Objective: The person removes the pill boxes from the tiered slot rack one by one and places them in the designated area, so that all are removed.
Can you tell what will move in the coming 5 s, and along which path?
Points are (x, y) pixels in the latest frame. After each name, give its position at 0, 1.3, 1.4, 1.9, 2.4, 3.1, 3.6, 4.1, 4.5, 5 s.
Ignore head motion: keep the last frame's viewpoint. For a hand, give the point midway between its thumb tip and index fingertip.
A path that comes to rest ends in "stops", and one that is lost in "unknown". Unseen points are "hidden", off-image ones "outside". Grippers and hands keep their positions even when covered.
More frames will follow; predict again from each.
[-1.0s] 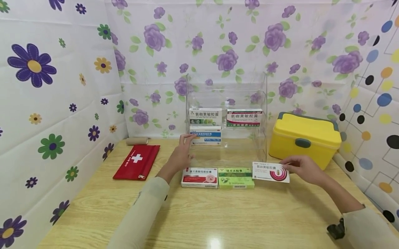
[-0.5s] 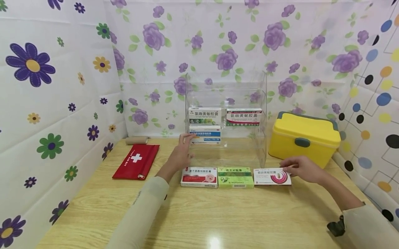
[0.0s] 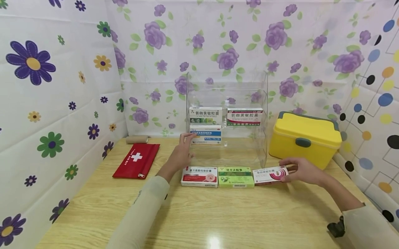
right hand: (276, 170) (275, 175) (275, 175) (274, 175) (274, 169) (268, 158) (257, 150) (246, 146) (236, 140) (226, 138)

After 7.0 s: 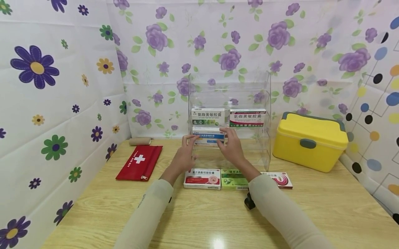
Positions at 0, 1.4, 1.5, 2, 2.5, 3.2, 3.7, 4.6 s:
blue and white pill box: (209, 136) (217, 130) (218, 130) (220, 133) (217, 139) (217, 154) (213, 171) (210, 190)
right hand: (215, 134) (226, 129) (227, 129) (229, 131) (227, 137) (229, 151) (225, 164) (220, 180)

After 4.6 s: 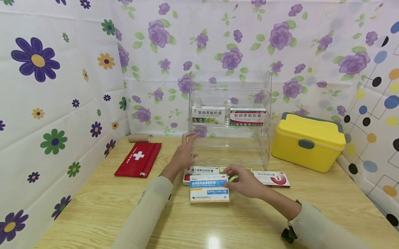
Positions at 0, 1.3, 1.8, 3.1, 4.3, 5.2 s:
blue and white pill box: (209, 188) (202, 196) stops
right hand: (220, 179) (213, 186) (211, 186) (230, 169) (247, 132) (247, 114)

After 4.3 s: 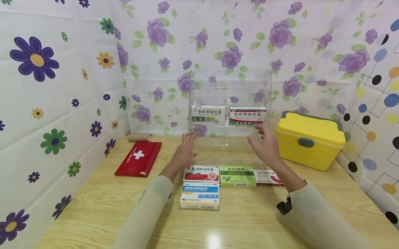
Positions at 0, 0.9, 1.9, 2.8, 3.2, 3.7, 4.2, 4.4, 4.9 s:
white, magenta and green pill box: (247, 116) (247, 116) (246, 116) (247, 116) (246, 116) (243, 117) (243, 116) (244, 112) (247, 107)
right hand: (247, 131) (247, 113) (247, 112) (248, 113) (248, 113) (246, 113) (248, 113) (250, 110) (255, 106)

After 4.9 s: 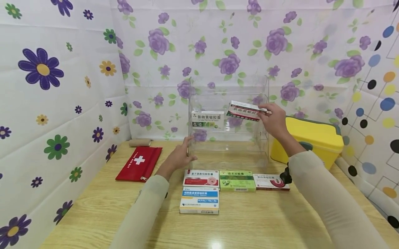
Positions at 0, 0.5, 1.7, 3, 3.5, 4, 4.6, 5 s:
white, magenta and green pill box: (245, 111) (246, 108) (241, 128) (237, 171) (240, 187) (242, 196) (241, 200) (240, 199)
right hand: (253, 110) (256, 108) (253, 126) (246, 163) (249, 176) (249, 184) stops

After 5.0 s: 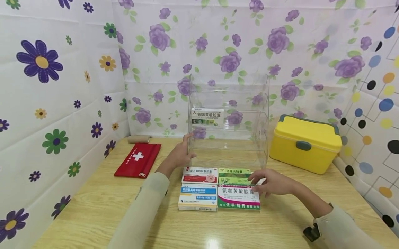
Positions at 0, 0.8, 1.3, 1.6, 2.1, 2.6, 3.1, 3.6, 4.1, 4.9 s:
right hand: (247, 183) (247, 184) (247, 183) (247, 181) (245, 166) (240, 147) (234, 134) (229, 124) (222, 117) (215, 115)

